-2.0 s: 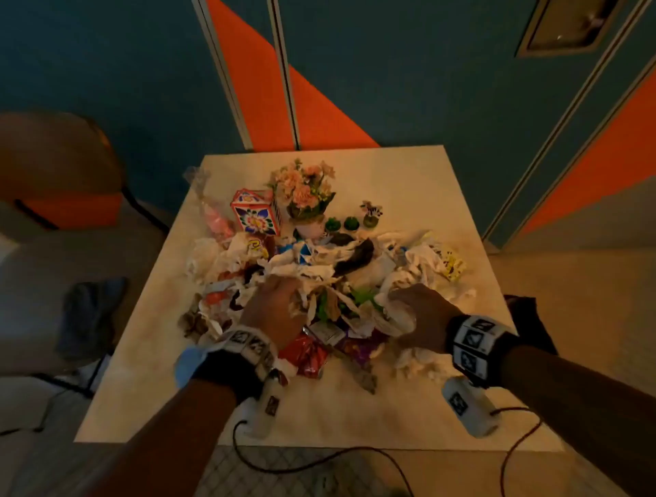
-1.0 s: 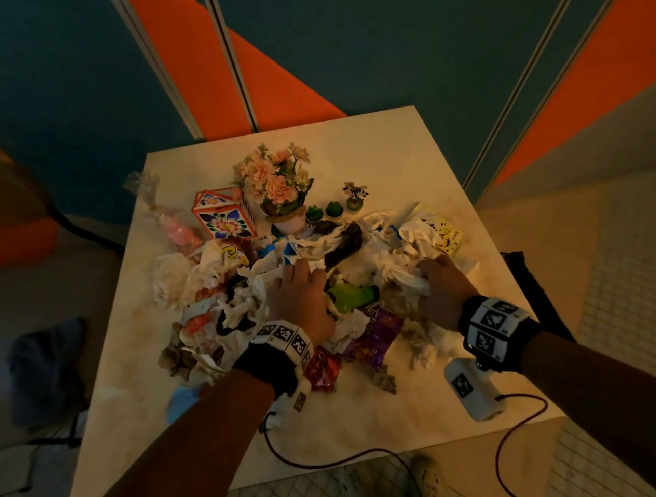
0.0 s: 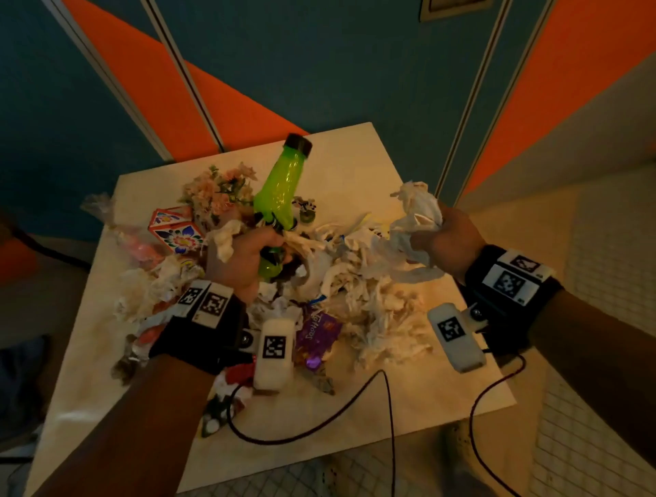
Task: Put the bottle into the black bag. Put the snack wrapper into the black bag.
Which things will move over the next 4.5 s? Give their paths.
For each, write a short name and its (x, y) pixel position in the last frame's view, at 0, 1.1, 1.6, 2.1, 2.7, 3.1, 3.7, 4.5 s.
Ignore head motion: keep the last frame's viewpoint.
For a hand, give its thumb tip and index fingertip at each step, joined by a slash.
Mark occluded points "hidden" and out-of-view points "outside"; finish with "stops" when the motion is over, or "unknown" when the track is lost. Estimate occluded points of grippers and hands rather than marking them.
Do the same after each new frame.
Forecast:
green plastic bottle: (279, 197) (492, 261) hidden hidden (478, 325) stops
crumpled white tissue wad: (410, 234) (576, 282) (569, 293) (506, 294) (467, 297) stops
purple snack wrapper: (318, 334) (318, 334) (318, 334) (318, 334) (318, 334) (318, 334) (318, 328) (297, 325)
shredded white tissue bunch: (387, 323) (387, 323) (387, 323) (387, 323) (387, 323) (387, 323) (365, 316) (370, 297)
left hand: (288, 236)/(296, 241) (498, 280)/(492, 278) (488, 291)/(473, 291) (492, 204)/(491, 197) (367, 229)/(369, 227) (302, 292)/(299, 289) (337, 350)/(311, 314) (310, 358)/(307, 300)
right hand: (411, 237)/(411, 229) (577, 283)/(573, 281) (578, 293)/(570, 291) (510, 291)/(505, 281) (468, 251)/(468, 248) (388, 308)/(379, 286) (380, 327)/(364, 308) (376, 294)/(375, 283)

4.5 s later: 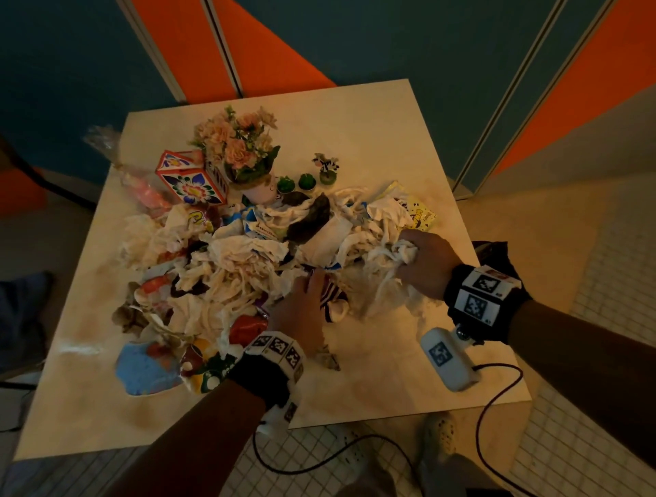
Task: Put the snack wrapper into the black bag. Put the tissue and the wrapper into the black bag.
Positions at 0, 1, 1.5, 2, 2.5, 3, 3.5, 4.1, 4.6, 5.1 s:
purple snack wrapper: (308, 292) (271, 227) (289, 221) (392, 172) (556, 200) (531, 245) (504, 272) (479, 297) (525, 298) (525, 298)
shredded white tissue bunch: (390, 272) (409, 227) (463, 219) (570, 245) (541, 284) (511, 300) (499, 282) hidden hidden hidden
left hand: (318, 328)/(320, 267) (242, 219)/(245, 189) (267, 207)/(268, 185) (365, 161)/(369, 132) (538, 184)/(537, 177) (536, 238)/(521, 251) (503, 313)/(483, 302) (537, 325)/(516, 297) (537, 219)/(524, 216) (362, 215)/(361, 213)
right hand: (397, 269)/(398, 257) (429, 201)/(417, 197) (476, 195)/(465, 189) (592, 226)/(585, 218) (558, 275)/(547, 270) (522, 286)/(520, 281) (564, 298)/(559, 296) (577, 307)/(575, 305) (546, 254)/(541, 254) (455, 237)/(457, 233)

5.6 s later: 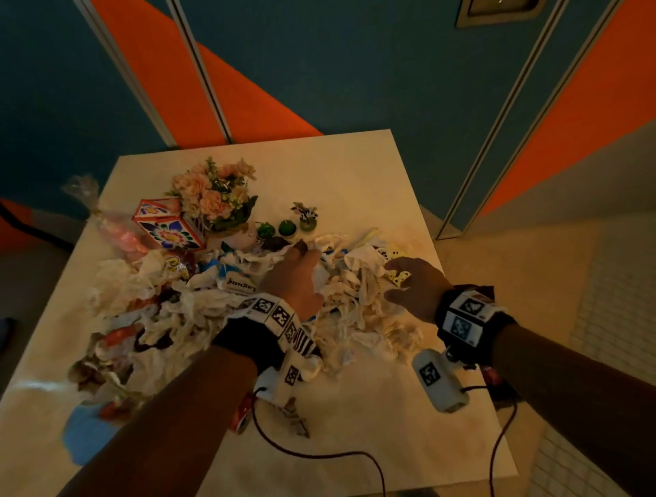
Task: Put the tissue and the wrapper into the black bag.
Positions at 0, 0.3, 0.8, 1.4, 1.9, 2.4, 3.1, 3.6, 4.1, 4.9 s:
large white tissue: (320, 275) (331, 272) (325, 281) (289, 267) (254, 260) (252, 272) (500, 259) (516, 319) (497, 327) (481, 335)
yellow wrapper with tissue: (392, 264) (392, 264) (390, 268) (359, 267) (362, 271) (372, 265) (562, 304) (600, 355) (570, 352) (501, 339)
left hand: (322, 292)/(319, 249) (345, 307)/(345, 262) (319, 294)/(316, 286) (274, 271)/(272, 267) (239, 249)/(227, 235) (239, 265)/(232, 249) (475, 248)/(468, 243) (508, 310)/(505, 314) (493, 324)/(473, 318) (477, 238)/(482, 231)
right hand: (383, 290)/(385, 267) (357, 301)/(359, 255) (353, 322)/(349, 286) (349, 283)/(358, 275) (374, 278)/(382, 269) (376, 262)/(390, 257) (582, 295)/(613, 294) (609, 353)/(627, 351) (576, 353)/(594, 347) (508, 310)/(509, 293)

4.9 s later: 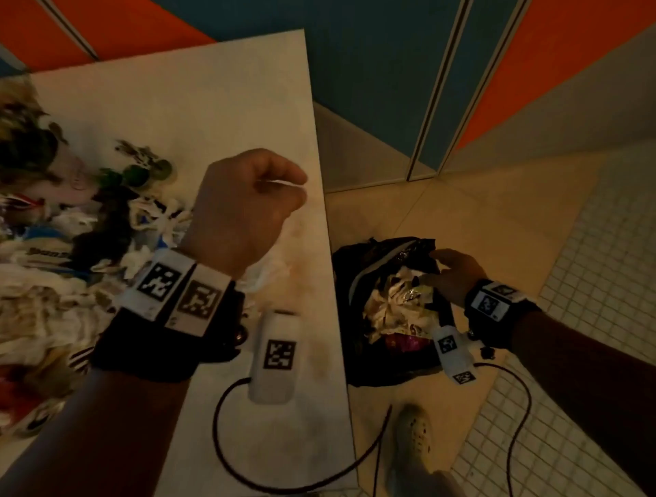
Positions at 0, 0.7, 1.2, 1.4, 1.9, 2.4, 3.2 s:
blue wrapper with tissue: (177, 243) (177, 243) (177, 243) (182, 232) (169, 227) (182, 217) (214, 209)
white tissue scraps: hidden (223, 285) (223, 285) (223, 285) (223, 285) (209, 282) (241, 294)
left hand: (309, 187)/(311, 175) outside outside outside outside (46, 312)/(52, 293) (149, 325)/(155, 307)
right hand: (419, 274)/(430, 252) (242, 246)/(250, 227) (160, 267)/(175, 243) (133, 272)/(164, 232) (138, 268)/(136, 230) (166, 235)/(149, 224) (199, 232)/(208, 218)

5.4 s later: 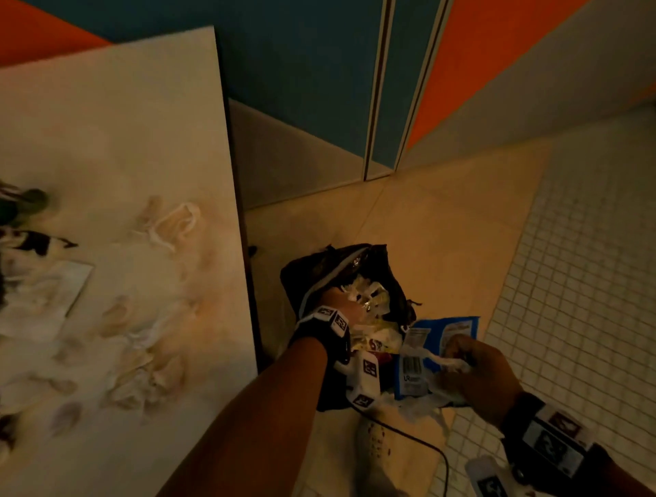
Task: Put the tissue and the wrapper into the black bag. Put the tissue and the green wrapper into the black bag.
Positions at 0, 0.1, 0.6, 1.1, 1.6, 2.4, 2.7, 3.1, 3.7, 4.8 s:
blue wrapper with tissue: (430, 359) (422, 356) (383, 304) (373, 302) stops
white tissue scraps: (367, 302) (370, 304) (341, 322) (341, 322) hidden hidden hidden hidden hidden hidden
small crumpled white tissue: (146, 374) (146, 374) (146, 374) (146, 374) (146, 374) (126, 358) (154, 295) (153, 229) (108, 234) outside
green Scotch-Brite wrapper: (43, 299) (43, 299) (43, 299) (43, 299) (43, 299) (43, 299) (48, 282) (47, 282) outside hidden
left hand: (362, 309)/(349, 300) (365, 308)/(348, 296) (340, 221)/(349, 204) outside outside (38, 341)/(16, 268) (62, 311)/(27, 256) (13, 294)/(34, 278) outside unknown
right hand: (444, 378)/(454, 375) (434, 369)/(442, 366) (369, 334)/(369, 314) (360, 320)/(354, 321) (55, 379)/(57, 355) (107, 396)/(115, 345) (144, 302)/(148, 290) (138, 240)/(159, 201) (111, 236)/(102, 225) outside

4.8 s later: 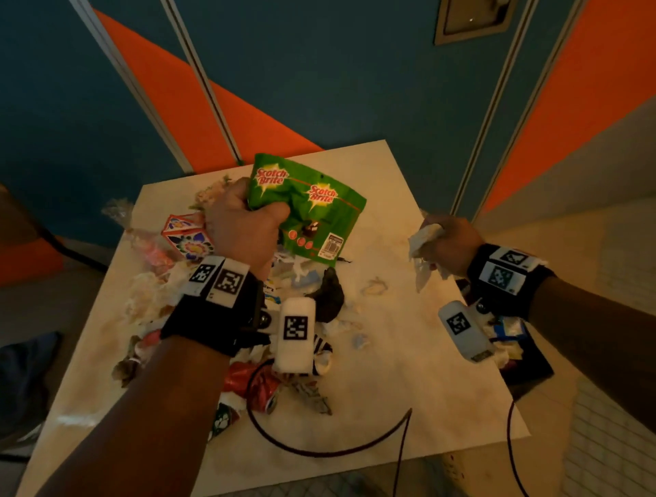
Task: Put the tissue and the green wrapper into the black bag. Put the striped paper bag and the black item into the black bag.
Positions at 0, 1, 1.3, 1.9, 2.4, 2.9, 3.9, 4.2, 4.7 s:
small crumpled white tissue: (423, 249) (586, 335) (558, 342) (537, 336) (520, 331) hidden hidden hidden hidden
green Scotch-Brite wrapper: (308, 208) (523, 308) (502, 342) (492, 346) (484, 349) (484, 349) hidden hidden hidden
left hand: (293, 210)/(286, 183) (501, 295)/(499, 296) (485, 332)/(469, 315) unknown
right hand: (422, 250)/(421, 239) (587, 342)/(583, 332) (560, 347)/(559, 343) unknown

